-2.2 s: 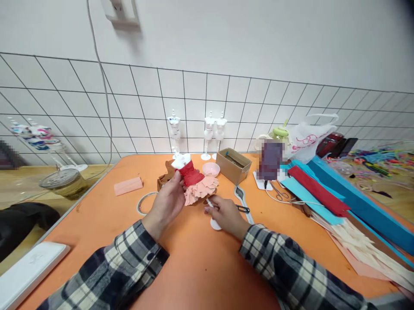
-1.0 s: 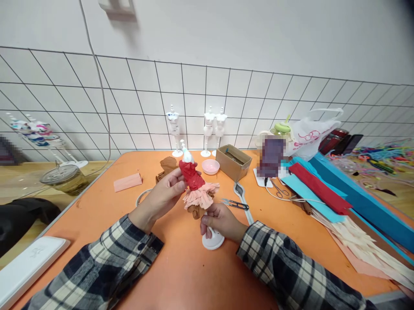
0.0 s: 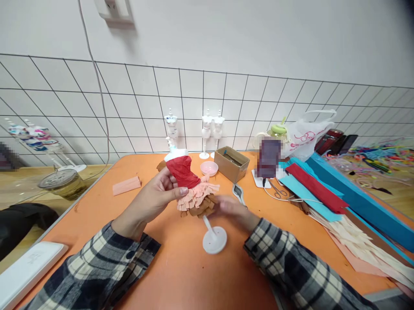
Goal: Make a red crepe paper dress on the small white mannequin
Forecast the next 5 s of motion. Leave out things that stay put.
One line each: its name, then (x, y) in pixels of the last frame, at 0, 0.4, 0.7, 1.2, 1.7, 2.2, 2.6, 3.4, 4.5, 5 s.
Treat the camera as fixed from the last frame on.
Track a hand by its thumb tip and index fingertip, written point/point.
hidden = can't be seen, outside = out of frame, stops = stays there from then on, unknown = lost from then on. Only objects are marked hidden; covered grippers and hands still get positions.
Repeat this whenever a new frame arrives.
small white mannequin with red and peach crepe paper dress: (193, 188) (193, 188) (190, 189) (191, 191) (190, 191) (193, 192) (194, 193) (191, 189) (190, 203) (192, 208)
left hand: (189, 190)/(190, 168) (196, 195)/(195, 172) (203, 200)/(195, 176) (206, 198)/(196, 181) (204, 199)/(196, 181) (204, 199)/(198, 179) (203, 200)/(199, 186) (198, 190)/(198, 178) (200, 211)/(195, 191) (184, 206)/(202, 193)
right hand: (219, 203)/(206, 205) (205, 192)/(205, 193) (203, 191)/(200, 193) (206, 191)/(203, 191) (206, 191)/(202, 190) (205, 195)/(203, 195) (203, 195)/(205, 196) (210, 193)/(203, 193) (192, 212)/(205, 193) (198, 197)/(193, 187)

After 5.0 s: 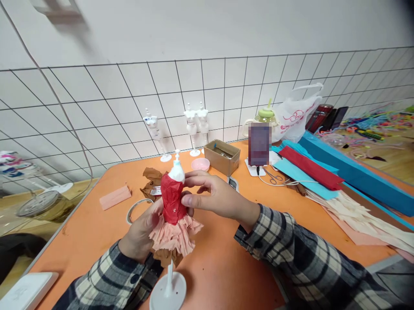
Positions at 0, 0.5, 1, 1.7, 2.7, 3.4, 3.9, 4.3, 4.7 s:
small white mannequin with red and peach crepe paper dress: (173, 217) (181, 210) (181, 213) (179, 194) (178, 196) (171, 205) (169, 205) (168, 208) (168, 204)
left hand: (161, 219)/(186, 197) (183, 213)/(190, 198) (178, 234)/(190, 199) (183, 201)/(184, 180) (185, 205)/(183, 185) (175, 211)/(179, 199) unknown
right hand: (176, 205)/(173, 193) (182, 200)/(172, 188) (178, 210)/(167, 197) (187, 194)/(180, 185) (186, 201)/(182, 188) (181, 214)/(179, 193) (178, 212)/(182, 194) (185, 201)/(181, 201) (183, 203)/(184, 204)

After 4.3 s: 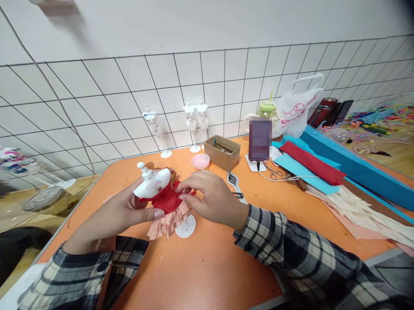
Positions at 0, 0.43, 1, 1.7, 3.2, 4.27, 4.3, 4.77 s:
small white mannequin with red and peach crepe paper dress: (167, 202) (167, 198) (168, 200) (168, 200) (161, 180) (204, 153) (207, 152) (204, 150)
left hand: (164, 210)/(171, 175) (184, 211)/(183, 194) (186, 207)/(181, 205) (181, 207)/(182, 209) (163, 191)/(162, 169) (177, 185)/(178, 178) (180, 186)/(181, 180) (190, 191)/(198, 193)
right hand: (184, 195)/(179, 195) (182, 197)/(183, 198) (185, 198)/(187, 199) (182, 202)/(188, 199) (183, 205)/(185, 211) (200, 176)/(200, 174) (201, 175)/(201, 172) (202, 168)/(201, 164)

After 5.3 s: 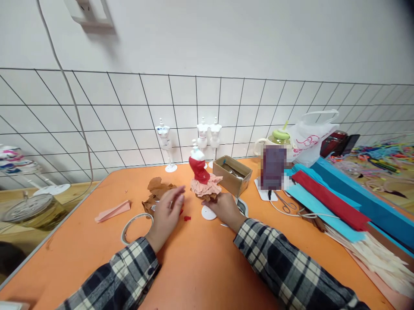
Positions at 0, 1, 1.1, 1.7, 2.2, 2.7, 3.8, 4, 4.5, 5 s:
small white mannequin with red and peach crepe paper dress: (202, 177) (196, 195) (205, 184) (214, 177) (213, 176) (213, 176) (213, 176) (213, 177) (215, 178) (218, 182)
left hand: (183, 196)/(184, 186) (181, 199)/(159, 166) (183, 198)/(166, 167) (187, 218)/(188, 220) (196, 229)/(190, 242) (202, 241)/(202, 269) (214, 218)/(217, 209) (214, 219)/(217, 211) (217, 226)/(218, 214) (224, 233)/(222, 220)
right hand: (204, 202)/(205, 200) (203, 209)/(199, 208) (206, 203)/(204, 200) (210, 199)/(211, 196) (214, 233)/(208, 225) (202, 249)/(201, 257) (228, 181)/(231, 163) (216, 184)/(220, 165) (219, 184)/(220, 173) (217, 186)/(218, 180)

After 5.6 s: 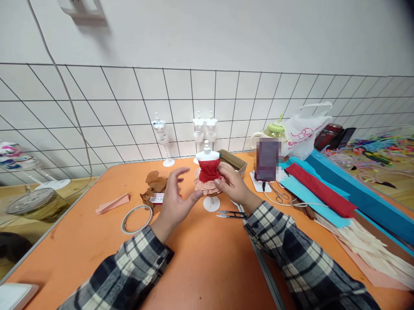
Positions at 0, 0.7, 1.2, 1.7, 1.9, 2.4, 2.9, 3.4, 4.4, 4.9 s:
left hand: (200, 188)/(189, 172) (209, 182)/(207, 168) (203, 180)/(203, 169) (213, 181)/(208, 169) (212, 181)/(208, 171) (209, 184)/(209, 172) (214, 184)/(208, 170) (211, 182)/(210, 169) (204, 187)/(209, 174) (205, 187)/(209, 173)
right hand: (214, 179)/(206, 172) (214, 178)/(210, 178) (218, 176)/(216, 177) (218, 176)/(215, 178) (218, 178)/(215, 180) (216, 180)/(214, 182) (216, 182)/(214, 183) (215, 184)/(214, 186) (210, 181)/(214, 184) (213, 184)/(214, 178)

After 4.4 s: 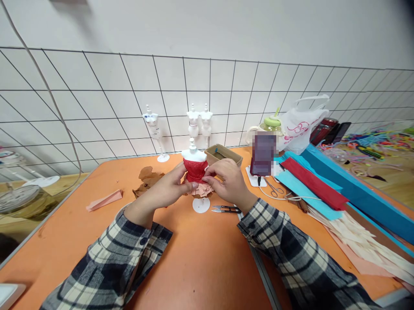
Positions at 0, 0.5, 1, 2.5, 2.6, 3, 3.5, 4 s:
left hand: (197, 183)/(203, 170) (198, 183)/(202, 169) (198, 183)/(203, 168) (193, 179)/(197, 162) (198, 183)/(201, 163) (199, 186)/(200, 167) (191, 194)/(196, 162) (197, 189)/(194, 168)
right hand: (203, 177)/(208, 179) (206, 180)/(207, 174) (206, 177)/(205, 178) (208, 184)/(210, 162) (210, 184)/(204, 169) (199, 199)/(191, 190) (196, 201)/(197, 200) (194, 203)/(199, 201)

